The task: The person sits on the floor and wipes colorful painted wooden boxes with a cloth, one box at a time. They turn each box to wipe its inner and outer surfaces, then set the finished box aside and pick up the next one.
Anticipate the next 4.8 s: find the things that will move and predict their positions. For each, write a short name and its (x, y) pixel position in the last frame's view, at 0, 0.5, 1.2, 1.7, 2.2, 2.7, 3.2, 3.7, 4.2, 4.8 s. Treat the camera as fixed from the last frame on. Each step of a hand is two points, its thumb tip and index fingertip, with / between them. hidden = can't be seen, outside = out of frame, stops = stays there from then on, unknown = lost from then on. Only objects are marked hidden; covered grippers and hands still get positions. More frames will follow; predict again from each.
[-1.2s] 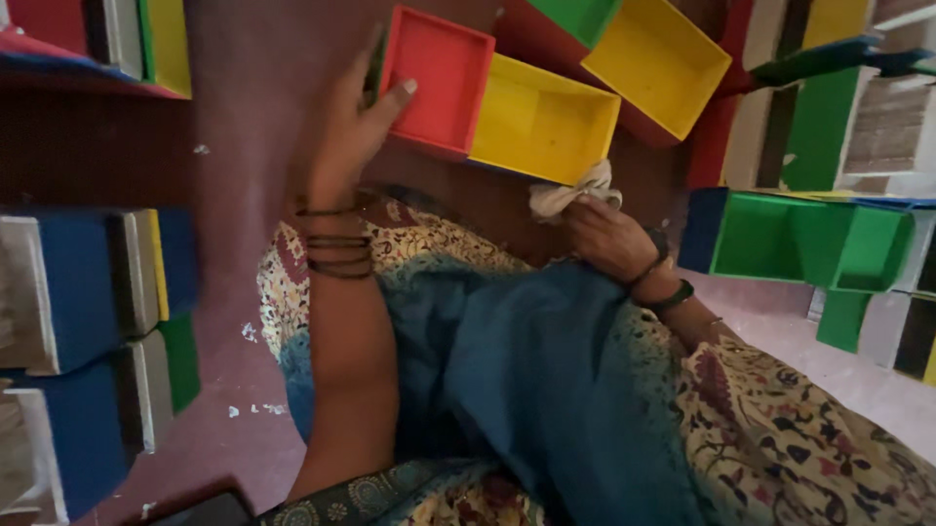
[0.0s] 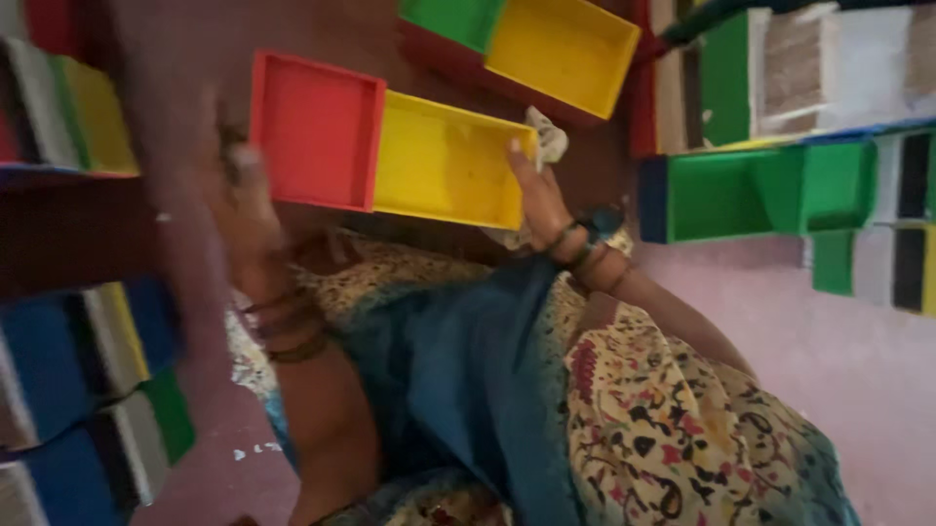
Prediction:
wooden truck-shaped box with red cab and blue-yellow bed: (392, 149) (333, 108) (332, 40) (362, 54) (406, 25) (370, 62) outside (274, 11) (341, 91) (348, 121)
crumpled off-white cloth: (543, 149) (550, 154) (299, 76) outside outside outside (417, 89) (432, 182) (390, 70) (382, 105)
left hand: (257, 159)/(230, 100) (317, 160)/(303, 121) (313, 80)/(333, 61) (313, 22)/outside (364, 44)/(396, 19) (345, 58)/(371, 27) (312, 52)/(342, 20) (304, 53)/(333, 25) (362, 83)/(392, 61) (353, 95)/(385, 71)
right hand: (519, 142)/(501, 142) (495, 177)/(493, 155) (332, 111)/(314, 73) outside outside outside (462, 128)/(433, 69) (437, 199)/(423, 151) (403, 129)/(386, 42) (400, 121)/(381, 29)

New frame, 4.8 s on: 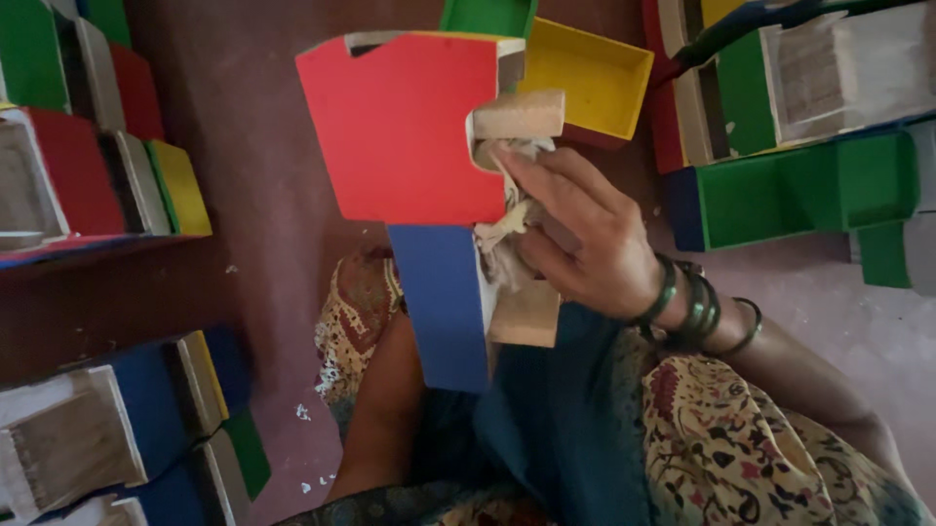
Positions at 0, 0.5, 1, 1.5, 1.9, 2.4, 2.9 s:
wooden truck-shaped box with red cab and blue-yellow bed: (431, 205) (413, 203) (451, 197) (499, 213) (534, 221) (553, 223) (587, 213)
crumpled off-white cloth: (507, 219) (503, 247) (520, 243) (702, 167) (661, 201) (631, 196) (768, 66)
left hand: (437, 181)/(463, 154) (449, 178)/(474, 149) (441, 161)/(467, 127) (508, 170)/(527, 137) (527, 181)/(539, 148) (541, 197)/(552, 160) (546, 199)/(551, 161)
right hand: (519, 228)/(511, 156) (515, 272)/(518, 238) (528, 278)/(529, 241) (741, 163)/(722, 135) (649, 211)/(671, 177) (688, 222)/(653, 169) (715, 90)/(723, 16)

